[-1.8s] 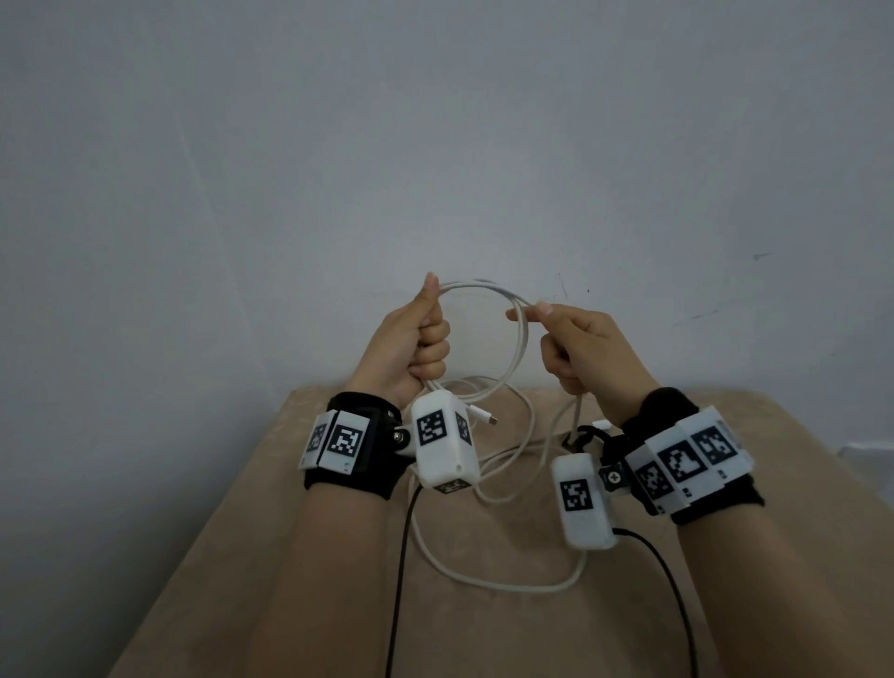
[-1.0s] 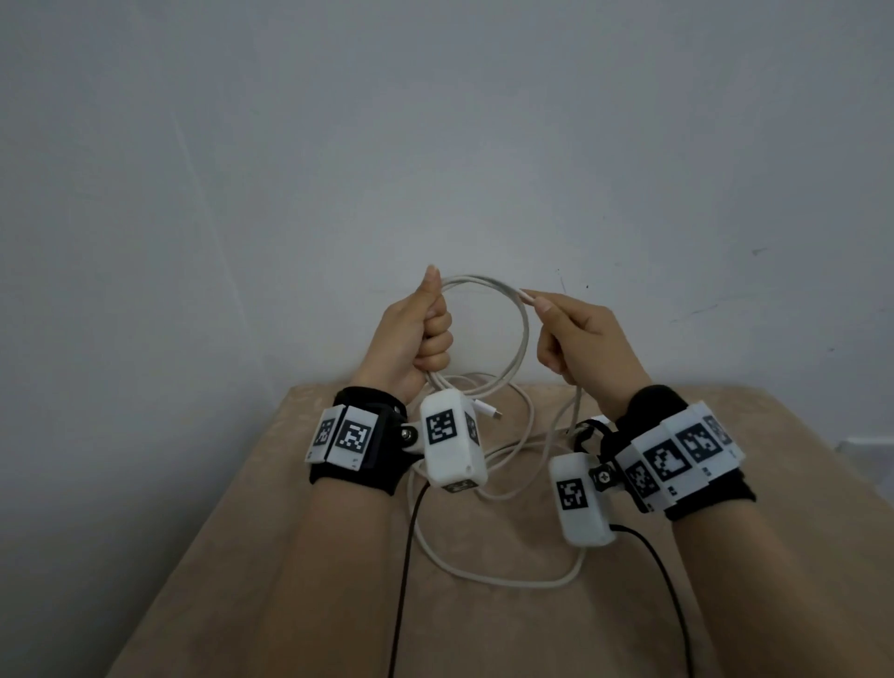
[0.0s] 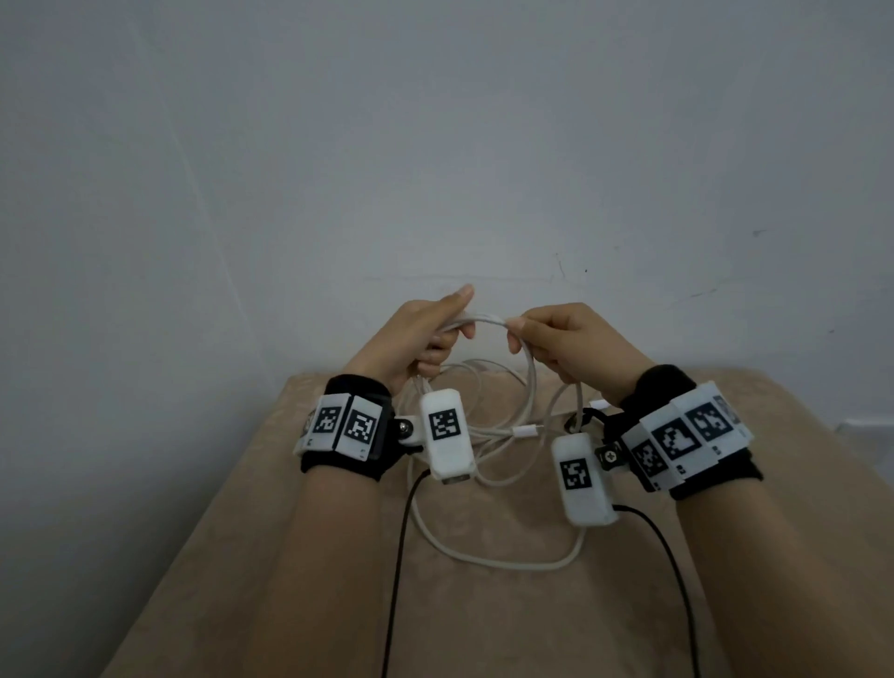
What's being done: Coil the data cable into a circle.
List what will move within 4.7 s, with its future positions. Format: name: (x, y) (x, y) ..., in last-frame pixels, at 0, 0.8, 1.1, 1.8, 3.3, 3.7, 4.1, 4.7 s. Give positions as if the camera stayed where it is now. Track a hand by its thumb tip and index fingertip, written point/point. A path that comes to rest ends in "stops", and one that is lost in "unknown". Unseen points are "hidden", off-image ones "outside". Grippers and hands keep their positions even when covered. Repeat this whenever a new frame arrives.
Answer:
white data cable: (489, 412) (487, 385) (487, 375) (491, 375) (489, 413) (485, 406) (489, 408) (491, 409)
black velcro cable tie: (581, 419) (585, 379) (582, 381) (578, 392) (535, 381) (561, 375) (560, 388) (560, 388)
left hand: (472, 284)/(470, 334) (434, 255)/(422, 298) (417, 247)/(412, 291) (427, 254)/(427, 297) (479, 301)/(456, 341) (462, 291)/(444, 332) (476, 284)/(460, 326) (477, 281)/(471, 325)
right hand: (510, 316)/(517, 354) (561, 266)/(531, 301) (552, 261)/(526, 303) (530, 290)/(536, 334) (542, 361)/(544, 347) (576, 368)/(567, 367) (523, 289)/(509, 294) (495, 312)/(489, 322)

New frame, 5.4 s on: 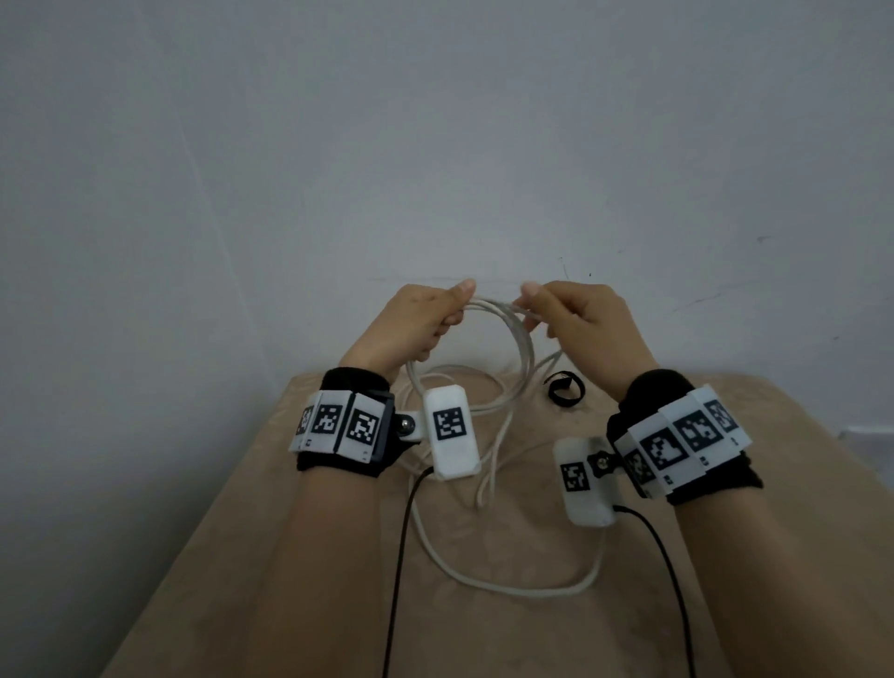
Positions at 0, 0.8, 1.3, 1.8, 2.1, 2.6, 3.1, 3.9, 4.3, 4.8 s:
white data cable: (492, 405) (491, 383) (490, 406) (493, 418) (483, 396) (471, 367) (474, 373) (485, 371) (489, 406) (492, 411)
left hand: (474, 277)/(447, 319) (439, 246)/(425, 293) (456, 277)/(475, 319) (497, 281)/(467, 324) (457, 261)/(434, 306) (406, 237)/(401, 284) (409, 246)/(408, 291) (411, 248)/(419, 290) (467, 272)/(463, 326) (485, 275)/(462, 322)
right hand: (525, 281)/(514, 315) (516, 287)/(503, 326) (519, 302)/(529, 342) (503, 297)/(503, 336) (548, 273)/(528, 309) (532, 299)/(510, 315) (510, 324)/(511, 358) (511, 302)/(513, 340) (504, 328)/(517, 361) (500, 303)/(492, 334)

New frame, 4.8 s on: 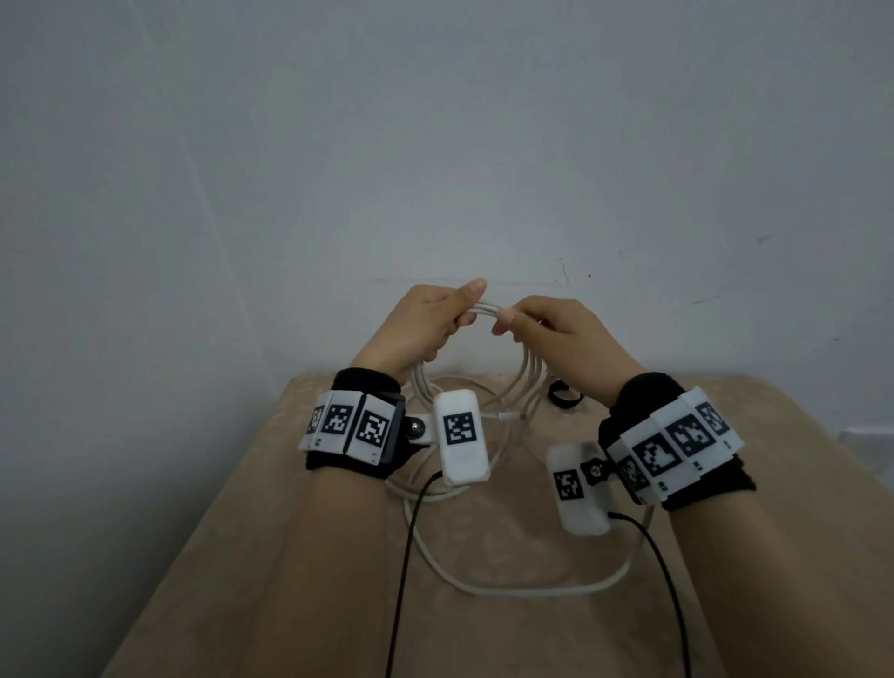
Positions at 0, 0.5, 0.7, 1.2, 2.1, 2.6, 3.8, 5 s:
white data cable: (492, 412) (474, 366) (467, 362) (459, 360) (461, 361) (470, 366) (484, 420) (485, 401)
left hand: (484, 276)/(461, 323) (403, 242)/(400, 287) (383, 238)/(383, 285) (377, 243)/(381, 287) (384, 240)/(385, 284) (397, 242)/(397, 284) (480, 285)/(465, 341) (449, 257)/(456, 318)
right hand: (499, 305)/(492, 336) (523, 300)/(527, 312) (531, 302)/(528, 316) (531, 312)/(528, 333) (510, 314)/(501, 309) (523, 306)/(497, 314) (491, 333)/(503, 362) (509, 311)/(505, 333)

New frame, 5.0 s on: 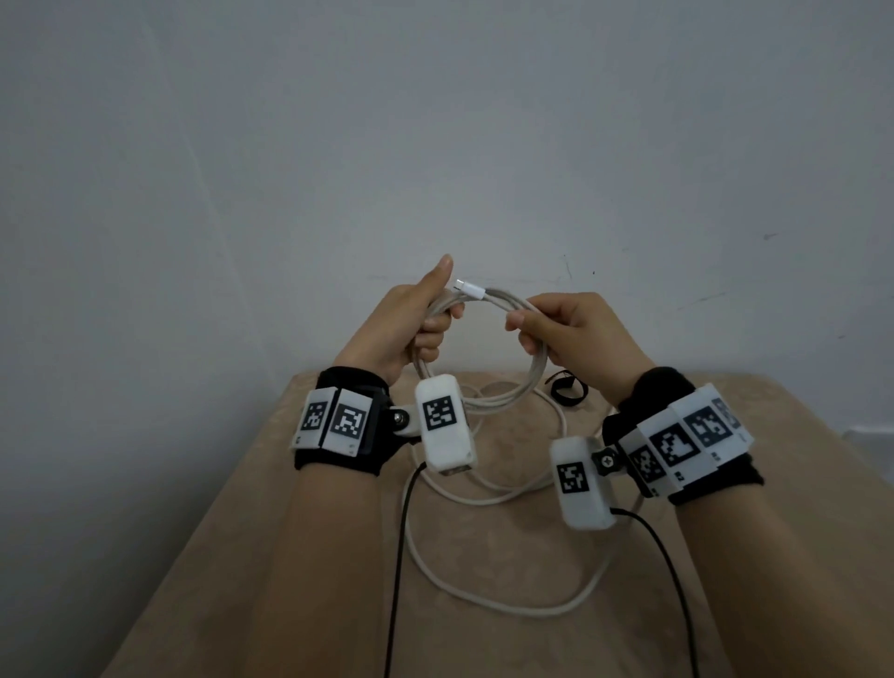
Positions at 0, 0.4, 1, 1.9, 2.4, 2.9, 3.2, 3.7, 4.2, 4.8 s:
white data cable: (489, 398) (492, 431) (486, 386) (483, 360) (487, 367) (492, 413) (488, 392) (491, 367) (495, 378) (494, 391)
left hand: (452, 254)/(459, 315) (504, 315)/(492, 354) (444, 254)/(438, 300) (397, 230)/(413, 271) (421, 258)/(441, 289) (499, 287)/(477, 336) (470, 254)/(443, 300) (431, 232)/(418, 280) (443, 251)/(435, 294) (475, 257)/(458, 306)
right hand: (513, 308)/(508, 331) (494, 340)/(506, 365) (530, 285)/(511, 302) (537, 272)/(498, 290) (545, 272)/(516, 298) (514, 303)/(493, 331) (543, 272)/(504, 304) (538, 276)/(499, 293) (533, 279)/(505, 305) (530, 294)/(491, 311)

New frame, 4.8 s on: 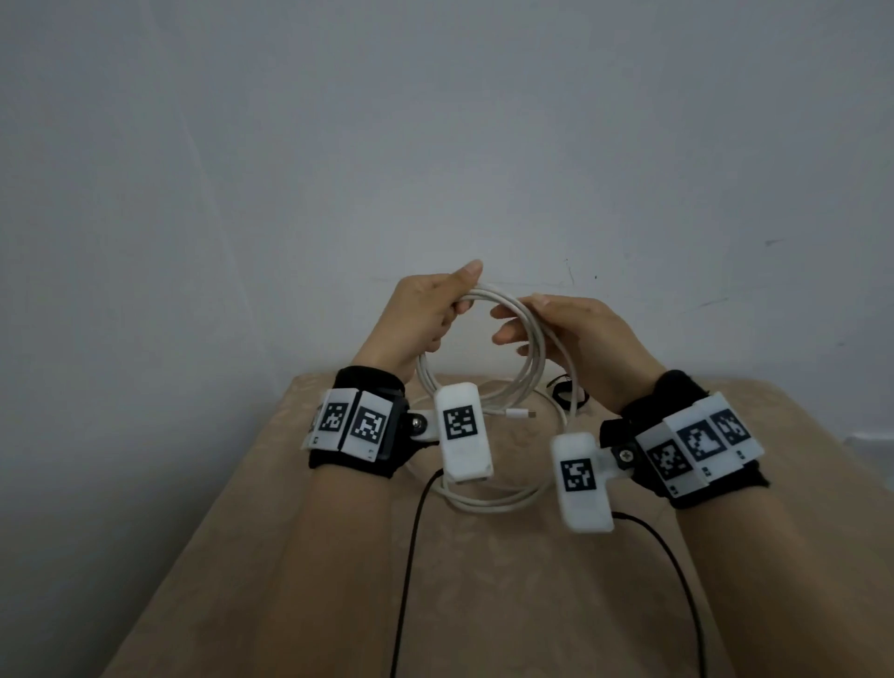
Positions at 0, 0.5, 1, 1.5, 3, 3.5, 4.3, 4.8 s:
white data cable: (496, 394) (498, 389) (502, 407) (489, 377) (484, 357) (488, 390) (478, 357) (464, 328)
left hand: (479, 260)/(461, 309) (459, 251)/(449, 301) (502, 278)/(475, 325) (445, 257)/(431, 300) (412, 246)/(406, 285) (489, 273)/(482, 336) (462, 261)/(456, 300) (409, 234)/(410, 278)
right hand: (534, 298)/(494, 314) (533, 291)/(495, 293) (521, 304)/(493, 304) (528, 298)/(527, 311) (532, 292)/(502, 306) (512, 315)/(498, 344) (536, 286)/(508, 313) (509, 333)/(503, 327)

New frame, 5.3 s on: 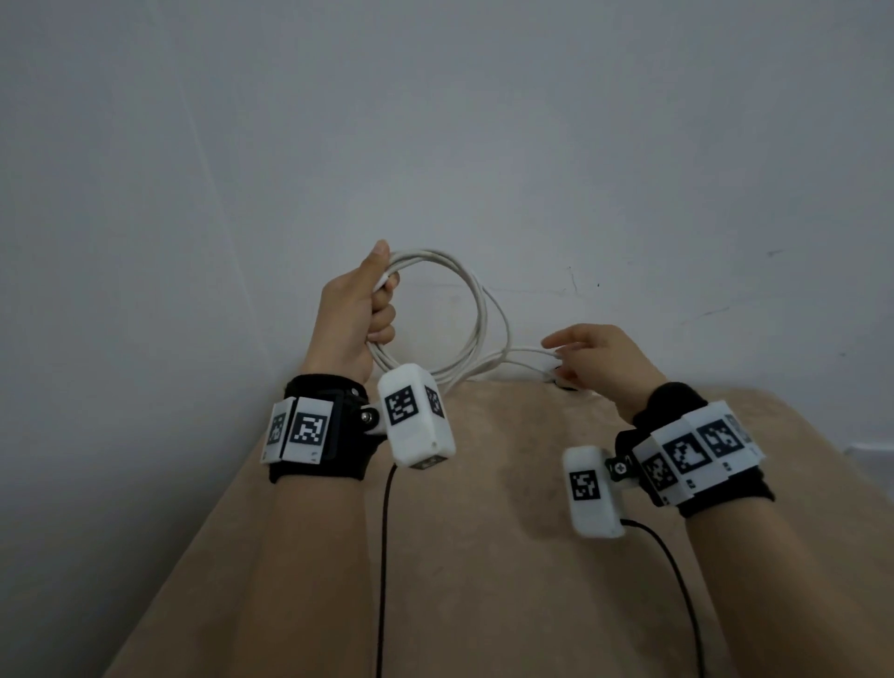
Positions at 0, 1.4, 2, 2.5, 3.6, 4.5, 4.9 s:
white data cable: (450, 328) (458, 340) (454, 323) (469, 336) (474, 394) (464, 329) (450, 317)
left hand: (384, 242)/(389, 284) (383, 223)/(387, 272) (377, 215)/(383, 262) (409, 230)/(408, 276) (496, 308)/(473, 338) (394, 231)/(395, 277) (349, 223)/(359, 269)
right hand: (565, 357)/(540, 353) (498, 328)/(490, 337) (516, 327)/(508, 319) (528, 300)/(505, 307) (474, 345)/(488, 373) (530, 333)/(525, 321) (554, 318)/(540, 333)

